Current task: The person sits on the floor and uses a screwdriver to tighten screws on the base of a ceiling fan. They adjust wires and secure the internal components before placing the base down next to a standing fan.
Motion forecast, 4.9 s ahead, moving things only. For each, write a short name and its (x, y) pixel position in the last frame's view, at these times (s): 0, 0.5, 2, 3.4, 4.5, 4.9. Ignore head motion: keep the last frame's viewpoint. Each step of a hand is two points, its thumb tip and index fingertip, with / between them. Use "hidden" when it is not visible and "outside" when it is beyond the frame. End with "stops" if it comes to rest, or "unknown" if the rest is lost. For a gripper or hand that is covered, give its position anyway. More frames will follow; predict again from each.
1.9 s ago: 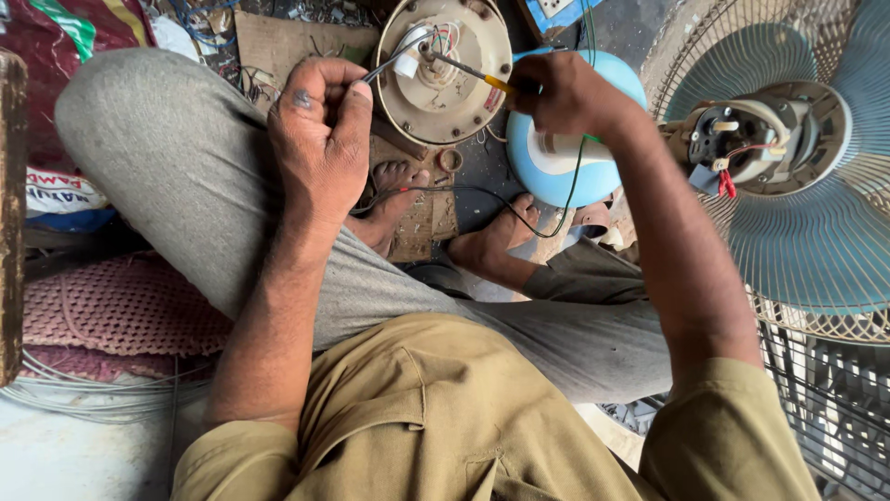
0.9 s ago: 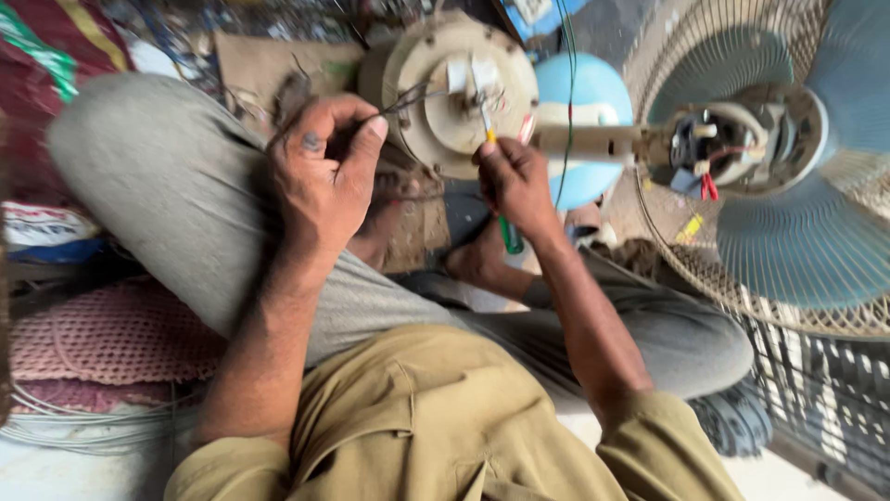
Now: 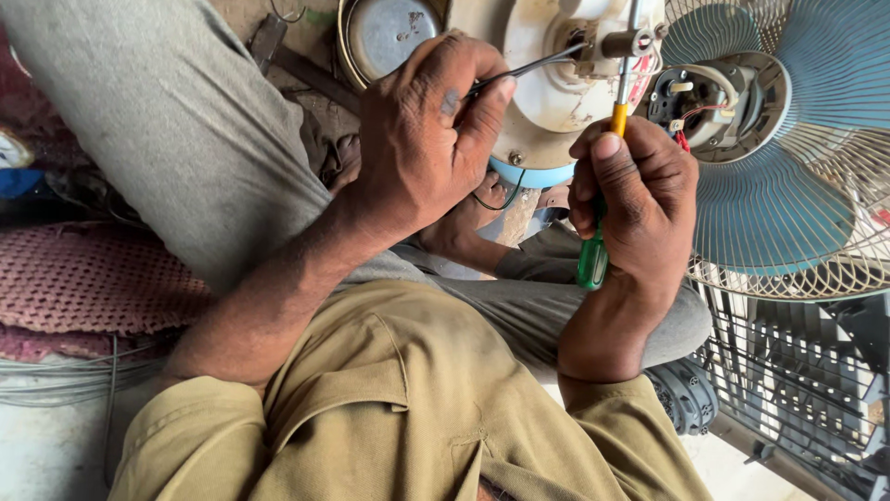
cream ceiling fan motor: (556, 63) (545, 74) (561, 69) (645, 67) (627, 69) (618, 64)
green and yellow screwdriver: (616, 136) (616, 141) (623, 146) (692, 165) (691, 164) (685, 159)
black test lead wire: (517, 72) (515, 89) (537, 95) (622, 105) (617, 103) (610, 103)
left hand: (505, 80)/(486, 79) (507, 98)/(491, 94) (522, 104)/(514, 98) (604, 107)/(604, 100) (598, 107)/(595, 101) (597, 102)/(594, 97)
right hand: (609, 132)/(583, 151) (607, 140)/(579, 155) (614, 147)/(584, 162) (683, 168)/(643, 178) (679, 168)/(642, 179) (674, 165)/(638, 177)

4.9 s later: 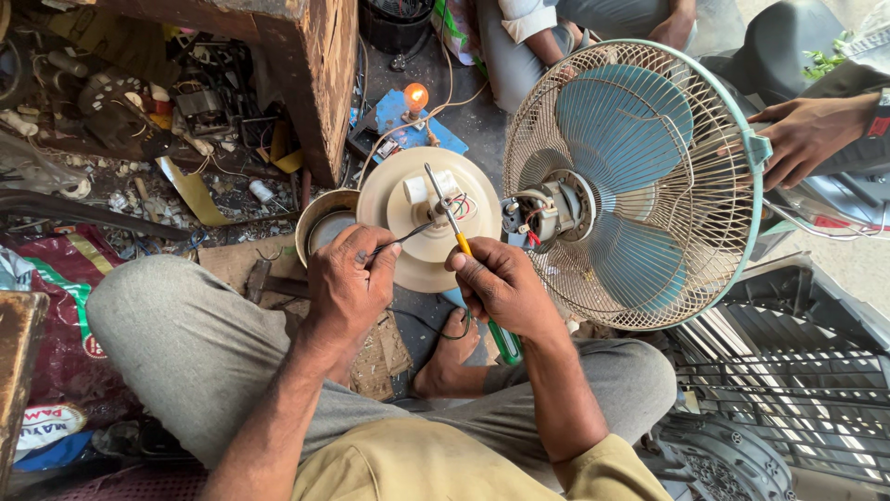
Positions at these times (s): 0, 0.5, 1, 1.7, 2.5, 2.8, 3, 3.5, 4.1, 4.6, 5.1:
cream ceiling fan motor: (428, 217) (423, 217) (382, 231) (348, 255) (346, 238) stops
green and yellow screwdriver: (466, 252) (462, 253) (402, 268) (362, 282) (371, 258) (419, 275) (444, 224) (410, 172) (396, 136) (408, 112) (379, 246)
black test lead wire: (400, 241) (250, 201) (270, 208) (246, 239) (263, 236) (265, 233) (262, 225) (242, 226) (231, 229) (227, 238) hidden
left hand: (393, 243)/(389, 241) (261, 211)/(262, 218) (269, 212)/(276, 214) (243, 226)/(247, 235) (254, 222)/(260, 228) (257, 220)/(260, 225) (258, 218)/(264, 221) (235, 220)/(242, 223) (225, 221)/(230, 223) (225, 215)/(207, 223) (369, 263)/(363, 245)
right hand: (457, 257)/(451, 271) (450, 254)/(444, 270) (390, 269)/(388, 284) (351, 281)/(353, 295) (360, 257)/(366, 270) (413, 274)/(416, 280) (426, 217)/(433, 217) (395, 130)/(403, 130) (381, 124)/(390, 132) (393, 101)/(404, 99) (394, 208)/(379, 198)

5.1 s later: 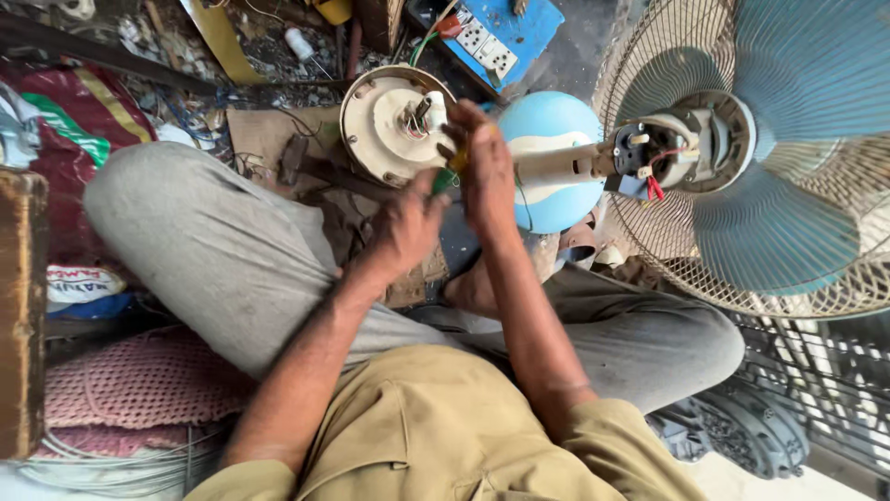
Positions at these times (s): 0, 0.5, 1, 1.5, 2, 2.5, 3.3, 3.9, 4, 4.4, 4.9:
cream ceiling fan motor: (399, 129) (391, 140) (426, 199) (387, 325) (381, 324) (384, 326) (382, 329) (383, 341) stops
green and yellow screwdriver: (453, 166) (279, 102) (313, 197) (291, 359) (309, 337) (296, 346) (342, 300) (325, 263) (288, 257) (363, 264) (375, 257)
left hand: (438, 186)/(432, 160) (316, 151)/(329, 144) (279, 284)/(238, 259) (242, 430)/(225, 388) (255, 405)/(249, 358) (237, 416)/(224, 371) (267, 356)/(279, 323) (346, 284)/(346, 244) (289, 278)/(282, 241) (314, 301)/(298, 269) (325, 286)/(314, 245)
right hand: (484, 118)/(463, 97) (394, 125)/(410, 85) (437, 261)/(439, 190) (364, 417)/(336, 345) (434, 288)/(425, 254) (432, 290)/(423, 254) (426, 287)/(417, 252) (756, 176)/(793, 145) (577, 198)/(574, 169) (481, 285)/(468, 239) (507, 285)/(489, 241)

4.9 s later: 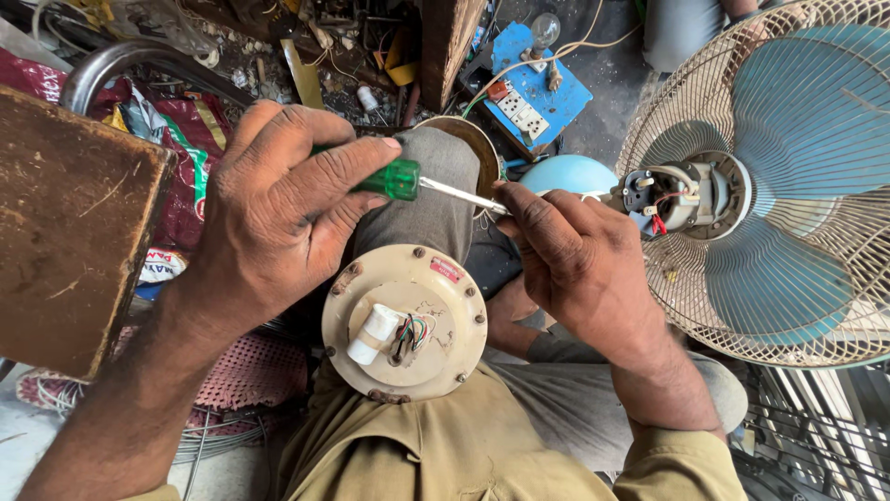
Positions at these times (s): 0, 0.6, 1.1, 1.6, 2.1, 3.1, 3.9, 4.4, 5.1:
green and yellow screwdriver: (421, 182) (437, 208) (353, 265) (383, 232) (387, 243) (384, 251) (388, 244) (371, 254) (363, 250)
left hand: (385, 198)/(389, 149) (369, 216)/(384, 183) (225, 234)/(251, 246) (354, 250)/(322, 197) (355, 267)/(317, 209) (337, 291)/(326, 256) (333, 318)/(392, 239) (280, 314)/(301, 272) (281, 271)/(285, 236)
right hand: (513, 233)/(501, 183) (488, 221)/(498, 220) (440, 257)/(429, 242) (444, 251)/(436, 230) (439, 257)/(429, 240) (427, 258)/(424, 238) (423, 257)/(417, 234) (419, 259)/(414, 240) (411, 260)/(407, 242)

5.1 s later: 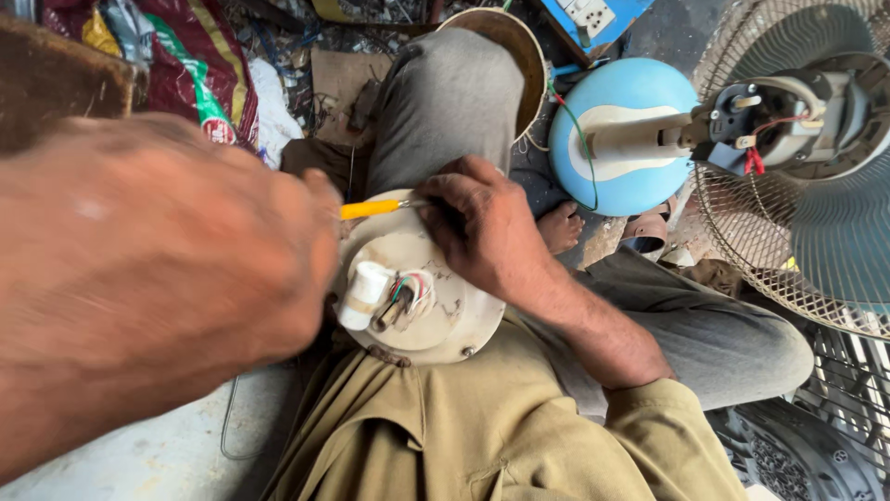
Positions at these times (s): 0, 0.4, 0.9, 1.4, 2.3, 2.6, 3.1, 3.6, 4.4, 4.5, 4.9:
cream ceiling fan motor: (417, 278) (440, 282) (504, 254) (528, 271) (520, 274) (515, 274) (576, 187) (555, 141) (557, 138) (552, 138) (558, 121)
green and yellow screwdriver: (359, 210) (276, 251) (322, 275) (346, 267) (341, 259) (341, 248) (282, 255) (362, 266) (362, 262) (364, 259) (395, 257)
left hand: (253, 242)/(255, 194) (196, 322)/(219, 246) (266, 331)/(273, 275) (286, 328)/(298, 273) (313, 276)/(305, 249) (276, 292)/(279, 236) (247, 315)/(253, 243) (314, 312)/(305, 267) (311, 295)/(302, 276) (336, 280)/(327, 247) (334, 310)/(345, 254)
right hand: (426, 212)/(421, 190) (484, 211)/(487, 191) (595, 226)/(578, 227) (622, 277)/(607, 243) (594, 287)/(597, 242) (583, 295)/(591, 248) (693, 223)/(656, 180) (651, 174)/(631, 130) (646, 177)/(636, 134) (639, 181)/(637, 140) (639, 170)/(635, 131)

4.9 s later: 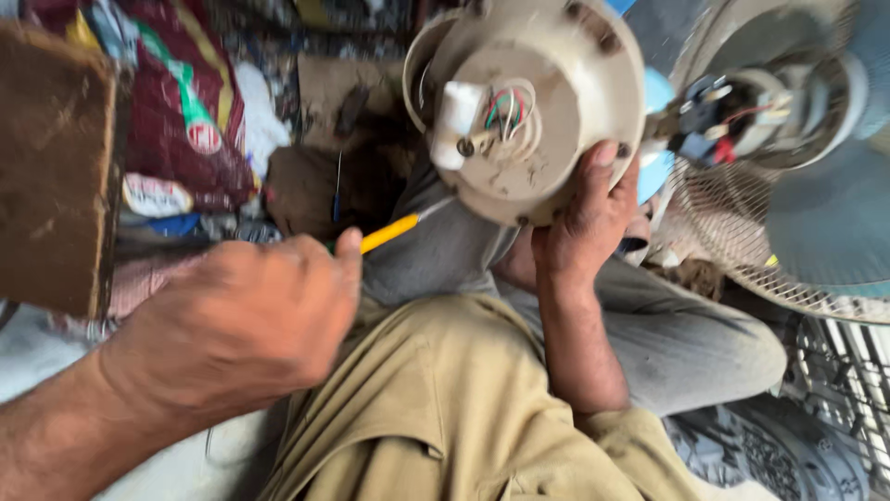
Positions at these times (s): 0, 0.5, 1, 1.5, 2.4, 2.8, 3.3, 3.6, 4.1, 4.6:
cream ceiling fan motor: (533, 109) (533, 114) (552, 122) (578, 156) (505, 177) (504, 180) (537, 213) (484, 259) (505, 303) (593, 304)
green and yellow screwdriver: (375, 239) (368, 241) hidden hidden hidden hidden hidden hidden outside outside
left hand: (315, 293)/(325, 237) (294, 286)/(329, 237) (94, 186)/(69, 162) (97, 162)/(51, 135) (520, 155)/(551, 129) (510, 150)/(542, 127) (586, 246)/(621, 219) (541, 277)/(569, 240) (405, 317)/(427, 274) (362, 130)/(366, 133)
right hand: (611, 153)/(607, 118) (622, 159)/(616, 121) (671, 123)/(624, 96) (678, 155)/(641, 130) (590, 239)/(566, 181) (624, 188)/(651, 155) (687, 318)/(744, 222) (513, 365)/(570, 224) (533, 247)/(500, 207) (591, 264)/(558, 218)

